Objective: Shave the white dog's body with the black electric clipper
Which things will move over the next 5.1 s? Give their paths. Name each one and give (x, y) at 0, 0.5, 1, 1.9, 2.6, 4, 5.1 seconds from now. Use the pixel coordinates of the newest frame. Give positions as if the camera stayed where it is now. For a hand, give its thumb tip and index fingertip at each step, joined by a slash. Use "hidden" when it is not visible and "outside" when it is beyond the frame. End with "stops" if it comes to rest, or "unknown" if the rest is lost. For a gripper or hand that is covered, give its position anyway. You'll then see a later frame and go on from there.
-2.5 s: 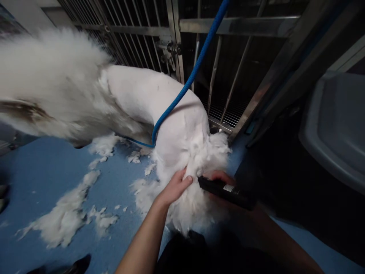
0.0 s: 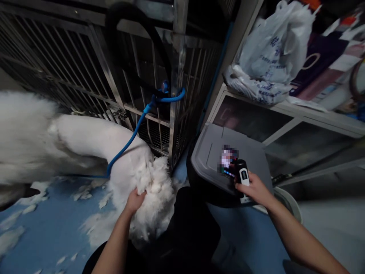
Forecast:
black and white electric clipper: (243, 180) (251, 173) (251, 183) (249, 160) (255, 160) (255, 165) (254, 166)
left hand: (145, 191)/(146, 191) (147, 190)/(149, 188) (147, 190)/(149, 188) (149, 190)/(151, 188) (150, 191)/(152, 190) (153, 191)/(153, 191) (154, 189)/(151, 193)
right hand: (236, 184)/(236, 183) (242, 176)/(242, 174) (245, 189)/(242, 184) (239, 161)/(242, 161) (248, 162)/(247, 160) (245, 158)/(248, 160) (241, 157)/(236, 150)

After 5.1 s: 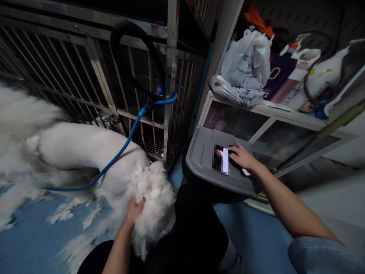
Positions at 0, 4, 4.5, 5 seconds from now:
black and white electric clipper: (243, 162) (174, 208) outside hidden
clump of shaved white fur: (81, 247) outside outside outside
left hand: (149, 197)/(146, 201) (94, 246)/(86, 248) (108, 228)/(104, 231) (95, 218)/(101, 212)
right hand: (231, 155)/(226, 149) (170, 215)/(171, 209) (123, 261)/(110, 268) unknown

